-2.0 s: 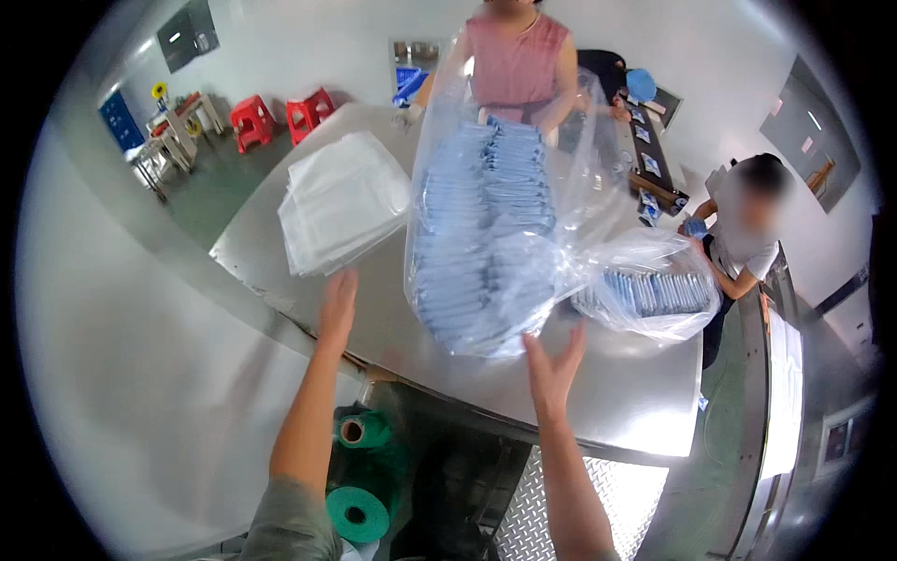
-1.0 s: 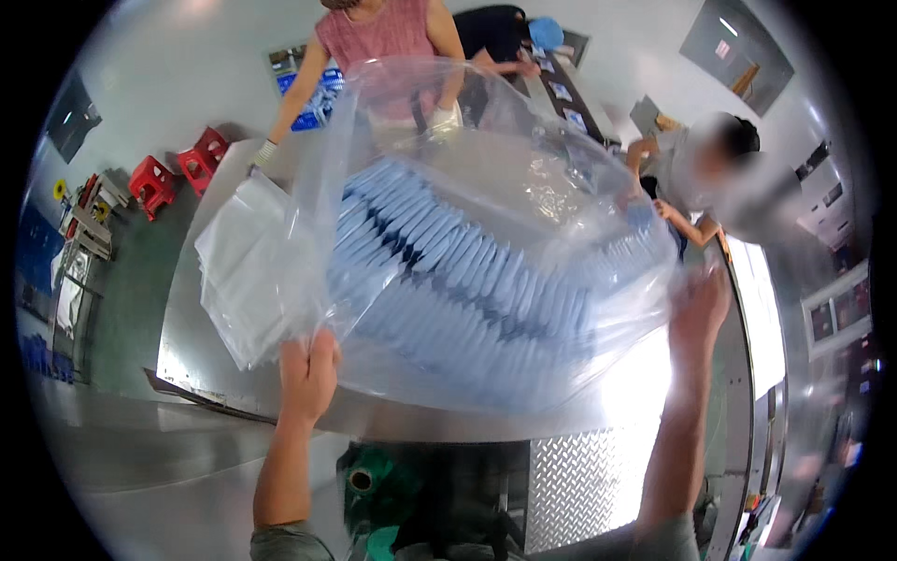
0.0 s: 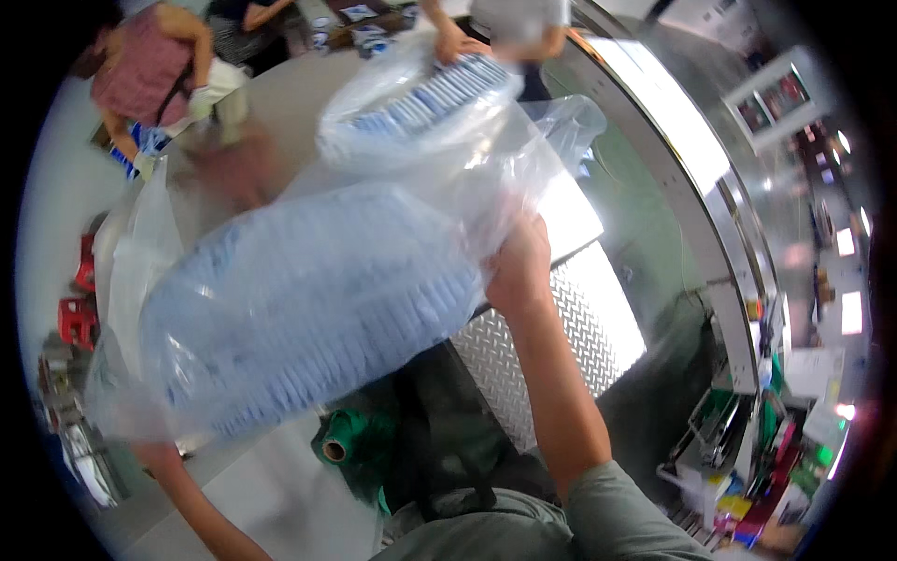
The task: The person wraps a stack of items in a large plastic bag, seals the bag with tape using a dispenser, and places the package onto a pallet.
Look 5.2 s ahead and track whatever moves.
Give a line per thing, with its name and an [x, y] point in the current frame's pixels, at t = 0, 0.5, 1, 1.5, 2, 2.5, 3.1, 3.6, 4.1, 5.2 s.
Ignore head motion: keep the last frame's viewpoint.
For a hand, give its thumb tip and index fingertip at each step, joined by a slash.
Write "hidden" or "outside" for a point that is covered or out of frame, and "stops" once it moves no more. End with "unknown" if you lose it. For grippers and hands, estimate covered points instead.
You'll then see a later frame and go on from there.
large clear plastic bag of blue packets: [315, 309] [546, 405] [633, 382] [636, 368] [638, 370] [621, 362] [620, 354] [605, 363] [629, 350] [618, 357]
left hand: [148, 409]/[135, 392] [332, 553]/[328, 533] [517, 480]/[526, 482] [506, 473]/[504, 458] [539, 433]/[540, 438] [467, 390]/[473, 388] [477, 378]/[487, 379] [484, 381]/[468, 365] [619, 333]/[611, 318] [570, 328]/[569, 331]
right hand: [513, 197]/[493, 199] [707, 273]/[693, 276] [724, 293]/[713, 284] [734, 302]/[715, 296] [732, 298]/[728, 299] [694, 276]/[690, 287] [708, 280]/[703, 278] [673, 285]/[672, 298] [695, 275]/[686, 293] [666, 376]/[641, 369]

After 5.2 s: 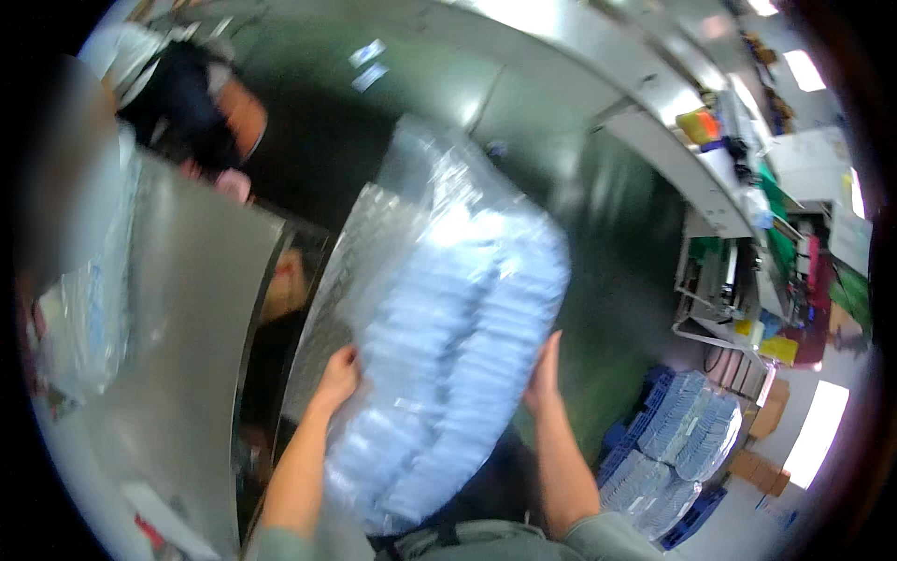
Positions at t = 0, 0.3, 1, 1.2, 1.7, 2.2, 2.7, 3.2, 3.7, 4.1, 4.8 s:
large clear plastic bag of blue packets: [448, 358] [428, 329] [403, 349] [415, 360] [410, 397] [395, 393] [395, 393] [395, 393] [395, 393] [422, 378] [442, 363]
orange and blue tape dispenser: [704, 130] [704, 130] [698, 122] [704, 155] [452, 394] [384, 413] [390, 437] [359, 394] [362, 389] [385, 413] [514, 401]
thin tape roll with white core: [697, 128] [697, 128] [691, 124] [703, 163] [444, 428] hidden hidden hidden hidden hidden hidden
left hand: [360, 356]/[368, 354] [336, 353]/[344, 346] [333, 355]/[335, 356] [333, 370]/[335, 370] [394, 335]/[397, 348] [295, 399]/[309, 379] [349, 395]/[361, 396] [317, 302]/[327, 311] [358, 341]/[355, 320] [392, 415]/[381, 363] [370, 408]/[358, 370]
right hand: [558, 334]/[520, 327] [496, 350]/[462, 353] [699, 129]/[693, 138] [707, 164]/[692, 151] [476, 417]/[480, 364] [430, 428]/[401, 418] [447, 455]/[401, 442] [400, 417]/[380, 387] [402, 410]/[380, 380] [435, 447]/[414, 416] [504, 417]/[500, 398]

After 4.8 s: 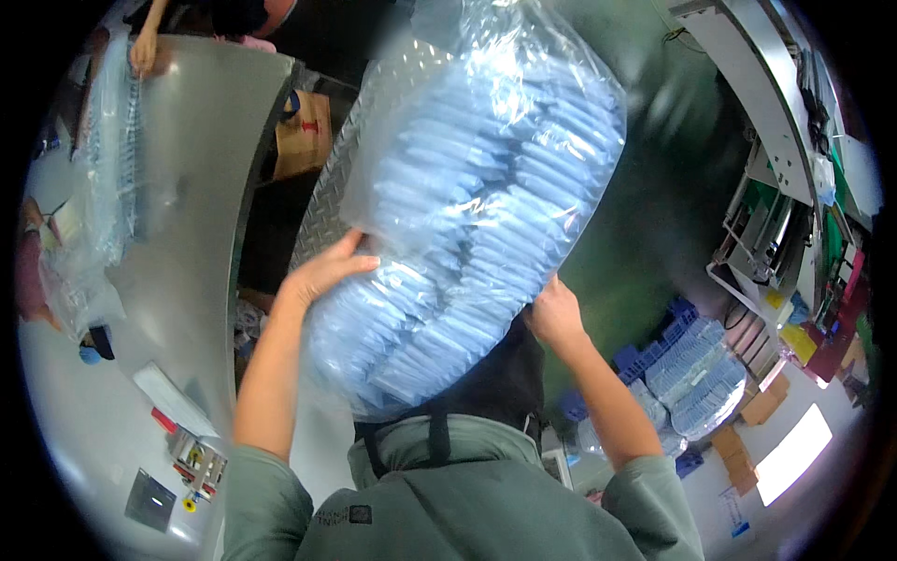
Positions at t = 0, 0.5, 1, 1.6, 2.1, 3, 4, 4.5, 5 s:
large clear plastic bag of blue packets: [469, 224] [477, 209] [477, 209] [477, 209] [477, 209] [492, 218] [490, 234] stops
orange and blue tape dispenser: [563, 279] [648, 287] [542, 232] [503, 96] [642, 192] hidden [348, 389] [582, 459] [579, 418]
left hand: [377, 265]/[374, 223] [386, 199]/[392, 185] [465, 157]/[486, 143] [403, 47]/[406, 50] [457, 110]/[455, 112] [420, 133]/[426, 138] [305, 352]/[318, 359] [310, 260]/[311, 258] [368, 268]/[361, 264]
right hand: [527, 306]/[526, 283] [647, 322]/[673, 278] [552, 290]/[550, 237] [516, 137]/[520, 78] [650, 247]/[658, 186] [588, 184]/[589, 166] [369, 418]/[332, 398] [579, 485]/[584, 463] [480, 347]/[480, 322]

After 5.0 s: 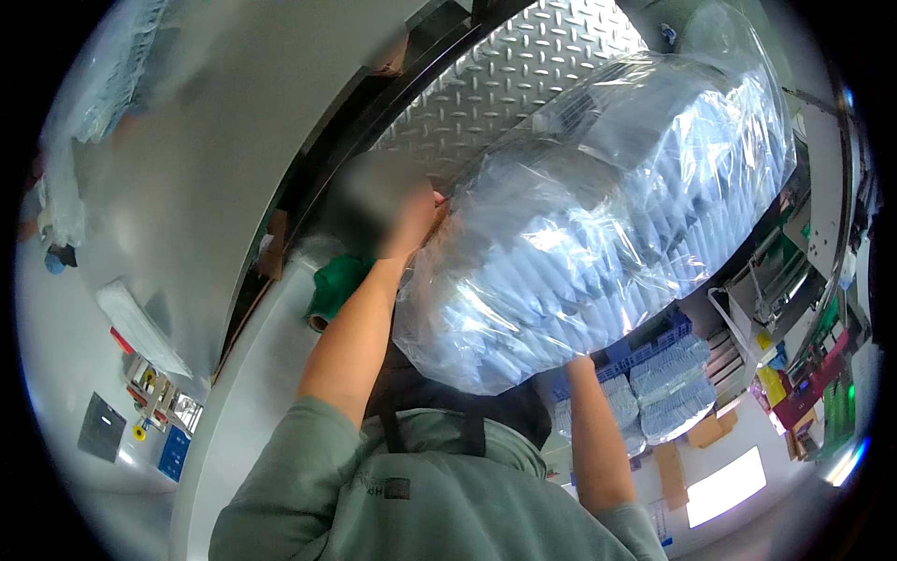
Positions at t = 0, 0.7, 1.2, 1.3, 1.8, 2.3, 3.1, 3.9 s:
orange and blue tape dispenser: [682, 414] [788, 278] [728, 41] [745, 37] [737, 111] [736, 217] [612, 323] [486, 383]
thin tape roll with white core: hidden hidden hidden hidden [753, 139] [729, 226] [592, 337] [472, 374]
left hand: [450, 208]/[440, 200] [675, 170]/[672, 158] [610, 15]/[613, 17] [555, 9]/[549, 8] [571, 110]/[561, 105] [678, 104]/[650, 59] [699, 284]/[705, 245] [467, 395]/[466, 360]
right hand: [545, 322]/[551, 297] [769, 331]/[803, 277] [759, 88]/[734, 38] [766, 68]/[741, 22] [758, 123]/[733, 104] [741, 207]/[738, 190] [596, 348]/[600, 326] [512, 400]/[520, 391]

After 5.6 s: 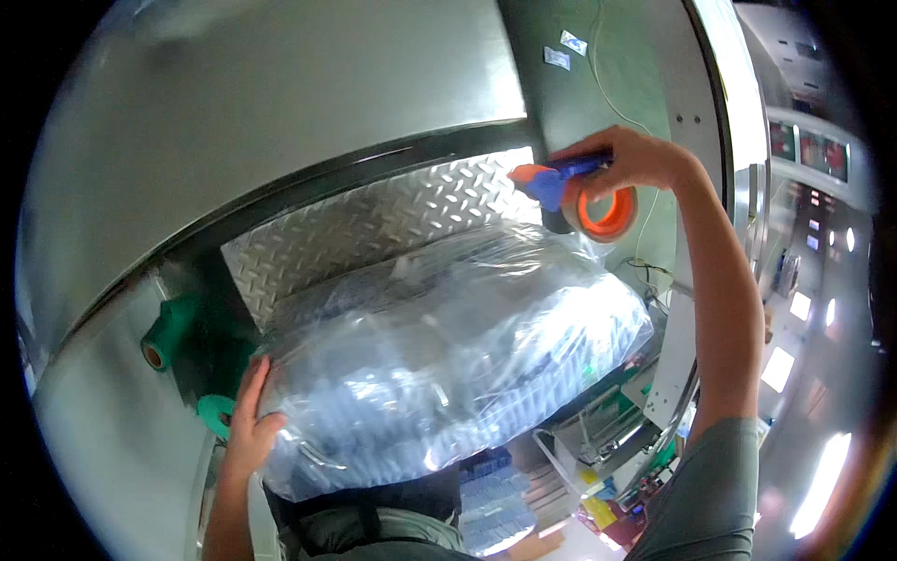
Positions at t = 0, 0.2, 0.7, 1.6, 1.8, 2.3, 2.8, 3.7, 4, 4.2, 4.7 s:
large clear plastic bag of blue packets: [448, 358] [466, 354] [480, 346] [403, 386] stops
orange and blue tape dispenser: [568, 187] [614, 205] [609, 317] hidden hidden [406, 479] [404, 475] [402, 448] [385, 431] [356, 459] [458, 536]
thin tape roll with white core: [600, 206] [640, 227] [609, 340] hidden hidden [385, 485] [392, 492] [409, 468] [395, 445] [368, 465] [444, 557]
left hand: [278, 418]/[267, 359] [264, 415]/[259, 361] [251, 396]/[241, 356] [264, 414]/[265, 403] [331, 447]/[336, 438] [195, 368]/[194, 349] [351, 494]/[357, 483] [466, 446]/[481, 449] [456, 446]/[466, 440] [396, 436]/[414, 416] outside/[459, 552]
right hand: [581, 202]/[555, 159] [627, 222]/[609, 183] [613, 331]/[607, 309] [356, 456]/[354, 442] [367, 453]/[354, 439] [383, 484]/[404, 473] [399, 490]/[424, 469] [415, 460]/[411, 432] [405, 443]/[386, 416] [374, 462]/[353, 441] [443, 554]/[438, 531]

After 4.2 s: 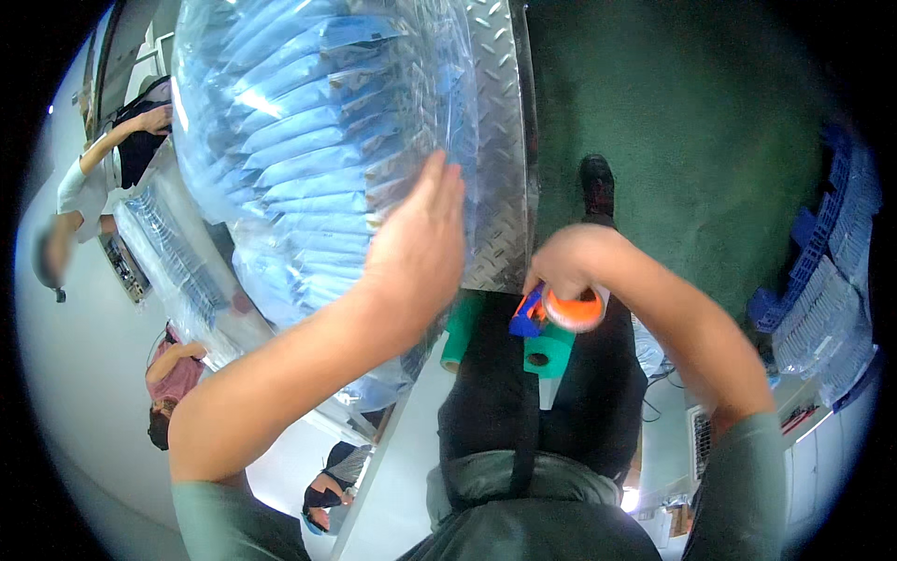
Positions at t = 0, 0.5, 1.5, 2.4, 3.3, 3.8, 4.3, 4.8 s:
orange and blue tape dispenser: [544, 309] [760, 373] [691, 513] [752, 481] [786, 456] hidden hidden hidden
thin tape roll with white core: [573, 304] [698, 458] [658, 521] [667, 517] hidden hidden hidden hidden
left hand: [446, 253]/[456, 205] [652, 558]/[690, 452] [667, 530]/[683, 508] [741, 484]/[743, 479] [783, 465]/[800, 444] unknown
right hand: [568, 296]/[531, 288] [724, 437]/[712, 377] [685, 518]/[691, 487] [656, 524]/[658, 515] [726, 413]/[721, 401] [832, 373]/[829, 362] unknown

